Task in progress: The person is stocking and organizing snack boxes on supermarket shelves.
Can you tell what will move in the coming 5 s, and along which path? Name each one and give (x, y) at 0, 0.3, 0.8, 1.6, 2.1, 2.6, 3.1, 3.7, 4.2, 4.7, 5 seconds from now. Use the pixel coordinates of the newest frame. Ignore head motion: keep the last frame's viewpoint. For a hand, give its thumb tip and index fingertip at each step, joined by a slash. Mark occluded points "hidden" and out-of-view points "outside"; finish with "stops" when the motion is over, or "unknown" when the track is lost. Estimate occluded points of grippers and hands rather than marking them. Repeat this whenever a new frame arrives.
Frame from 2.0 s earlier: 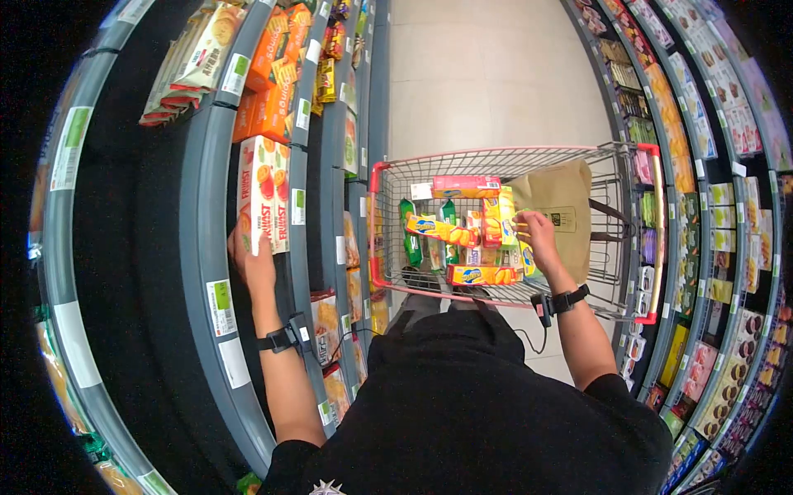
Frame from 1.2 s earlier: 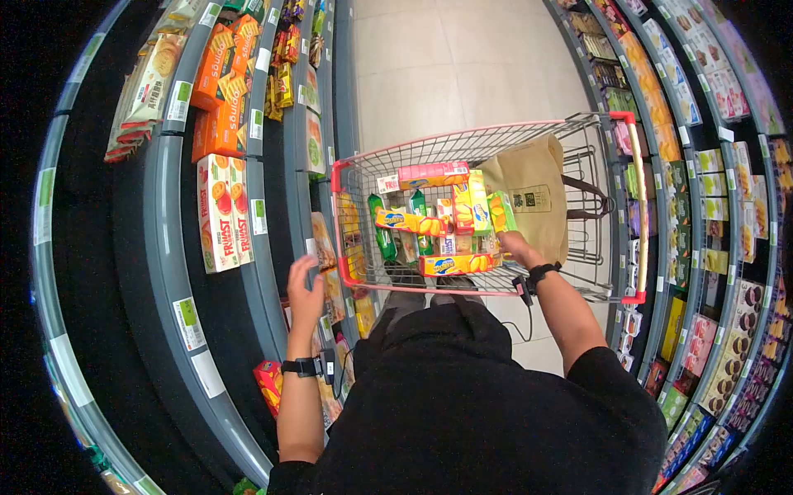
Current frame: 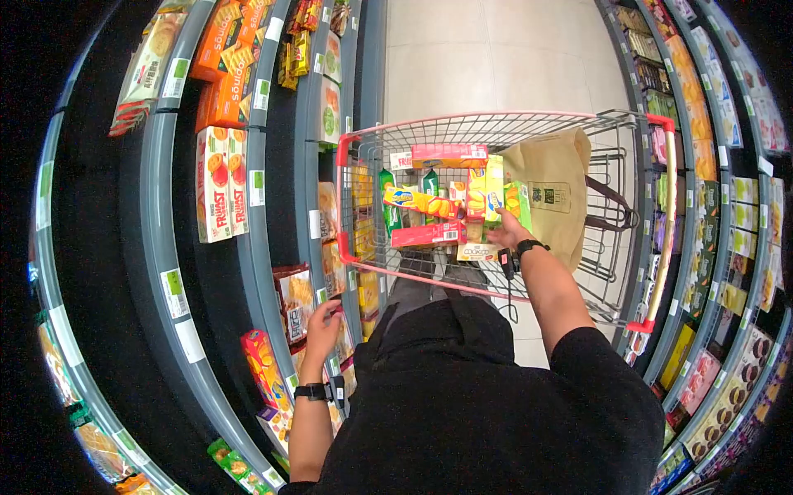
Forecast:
cream Cookico box: (478, 251) (478, 251) (484, 250) (473, 257) (499, 258) (507, 269) (361, 419) outside (351, 489) (361, 489) (351, 486)
left hand: (339, 315)/(339, 302) (338, 322)/(339, 311) (348, 313)/(348, 303) (351, 367)/(348, 356) (359, 378)/(356, 368) (371, 400)/(369, 391) (348, 436)/(340, 428) outside (356, 493)/(349, 489) outside outside/(338, 494)
right hand: (495, 207)/(495, 215) (504, 193)/(496, 200) (475, 249)/(476, 244) (476, 264)/(465, 248) (499, 265)/(484, 252) (512, 272)/(506, 250) (373, 424)/(356, 410) outside/(354, 488) (349, 483)/(337, 477) (352, 458)/(355, 457) (344, 460)/(344, 457)

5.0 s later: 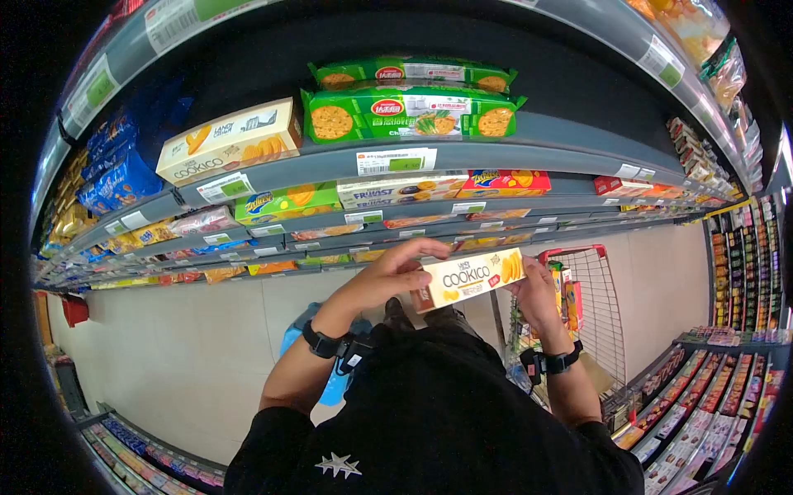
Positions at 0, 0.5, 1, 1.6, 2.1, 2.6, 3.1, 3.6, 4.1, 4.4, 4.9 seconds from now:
cream Cookico box: (468, 278) (456, 273) (447, 256) (461, 290) (477, 296) (428, 234) (220, 138) (211, 143) (206, 141) stops
left hand: (435, 278)/(450, 255) (387, 270)/(395, 255) (380, 279)/(377, 242) (434, 286)/(450, 269) (461, 280)/(478, 271) (319, 242)/(330, 212) (122, 193)/(125, 168) (136, 180)/(133, 160) (142, 181)/(135, 160) (141, 181)/(135, 161) (122, 192)/(133, 159)
right hand: (528, 262)/(512, 257) (526, 269)/(515, 255) (517, 271)/(525, 234) (515, 260)/(500, 260) (509, 260)/(493, 261) (517, 238)/(503, 202) (299, 208)/(276, 112) (267, 209)/(254, 129) (263, 205)/(259, 119) (270, 204)/(249, 116) (265, 207)/(262, 115)

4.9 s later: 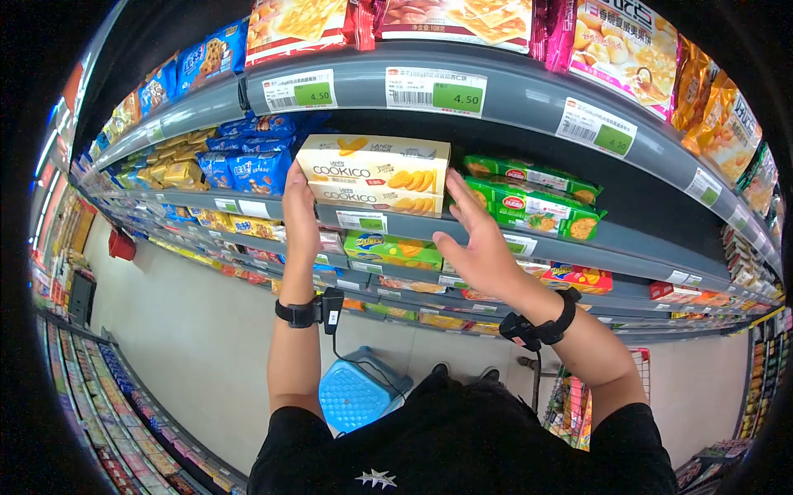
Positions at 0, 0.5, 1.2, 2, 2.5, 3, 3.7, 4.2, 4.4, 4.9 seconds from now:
cream Cookico box: (374, 165) (490, 135) stops
left hand: (299, 173)/(309, 152) (311, 177)/(301, 156) (691, 312)/(712, 343) unknown
right hand: (439, 237)/(451, 175) (487, 274)/(473, 245) (580, 405)/(578, 403) (627, 419)/(624, 416) (624, 427)/(620, 426) (612, 426)/(607, 426) (602, 434)/(599, 435) (602, 424)/(599, 424) (602, 420)/(599, 419) (604, 416)/(604, 412)

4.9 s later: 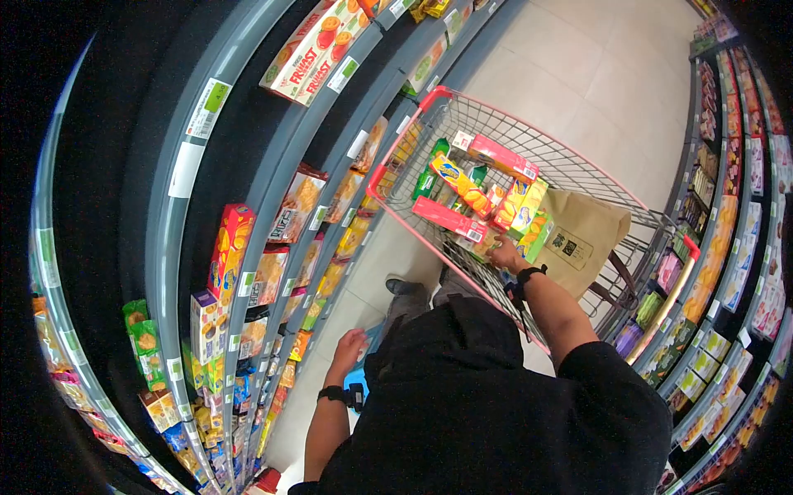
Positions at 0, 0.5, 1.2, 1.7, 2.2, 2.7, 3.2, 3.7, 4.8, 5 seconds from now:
red and yellow Zecheese box: (450, 220) (449, 224) (451, 228) (476, 245) (398, 272) (339, 352) (319, 336) (319, 331) (316, 331) (324, 331)
left hand: (364, 335)/(364, 330) (361, 346)/(361, 341) (363, 356)/(364, 351) (343, 349)/(345, 343) (293, 343)/(297, 331) (250, 421)/(252, 402) (246, 390)/(255, 376) (249, 381)/(252, 368) (248, 396)/(234, 378) (260, 392)/(250, 374)
right hand: (487, 253)/(491, 238) (469, 252)/(480, 224) (472, 255)/(481, 237) (470, 269)/(485, 253) (397, 315)/(400, 298) (307, 353)/(303, 347) (280, 367)/(278, 359) (283, 370)/(279, 357) (295, 361)/(291, 351) (288, 364)/(285, 350)

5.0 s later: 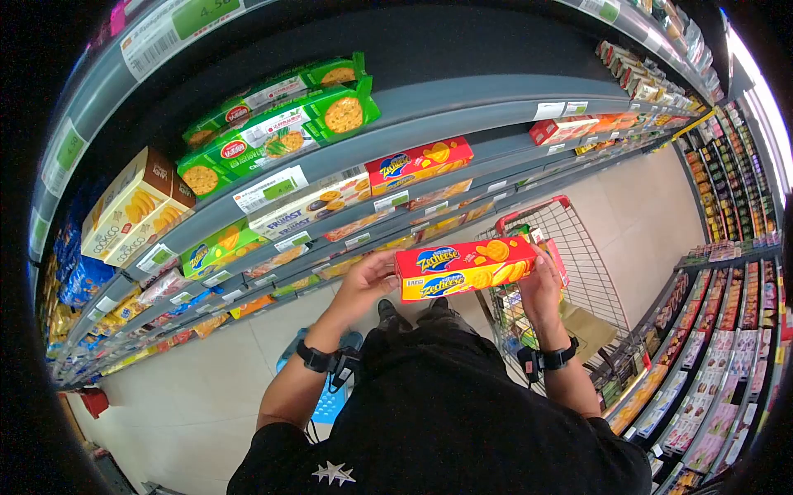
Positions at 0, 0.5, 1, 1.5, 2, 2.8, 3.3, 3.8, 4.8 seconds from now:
red and yellow Zecheese box: (466, 269) (470, 302) (474, 308) (476, 271) (515, 252) (514, 112) (510, 109) stops
left hand: (399, 280)/(400, 248) (437, 323)/(462, 285) (456, 315)/(480, 266) (459, 265)/(469, 232) (537, 251)/(527, 224) (543, 119)/(543, 96) (537, 113)/(540, 92) (532, 114)/(537, 94) (541, 130)/(537, 105)
right hand: (539, 256)/(530, 245) (500, 259)/(481, 265) (486, 254)/(472, 266) (510, 235)/(497, 236) (561, 210)/(555, 207) (607, 223)/(602, 222) (603, 221)/(598, 220) (609, 236)/(605, 234) (574, 258)/(581, 255)

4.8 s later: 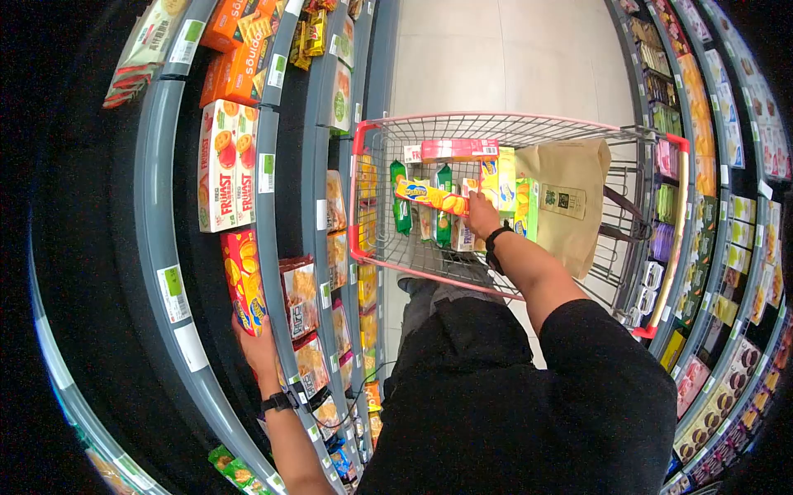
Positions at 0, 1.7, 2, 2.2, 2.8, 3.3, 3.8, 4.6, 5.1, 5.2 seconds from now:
red and yellow Zecheese box: (245, 282) (264, 297) stops
red and yellow Zecheese box: (432, 198) hidden (547, 259) (534, 247) (559, 205) (542, 207) (518, 225) (525, 240) (477, 288) (473, 297)

